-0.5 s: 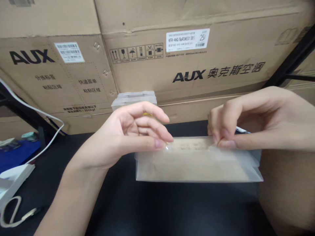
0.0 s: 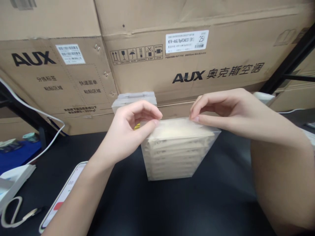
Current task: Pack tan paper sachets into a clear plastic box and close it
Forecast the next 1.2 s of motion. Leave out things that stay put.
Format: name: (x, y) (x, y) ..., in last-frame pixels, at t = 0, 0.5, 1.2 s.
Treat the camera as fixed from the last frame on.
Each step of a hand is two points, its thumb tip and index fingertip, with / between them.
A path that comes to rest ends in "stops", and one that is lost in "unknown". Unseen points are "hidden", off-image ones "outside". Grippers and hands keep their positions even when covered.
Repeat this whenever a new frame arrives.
left hand: (160, 122)/(162, 120) (160, 126)/(163, 123) (162, 138)/(162, 124)
right hand: (192, 119)/(195, 122) (193, 121)/(193, 122) (198, 127)/(195, 123)

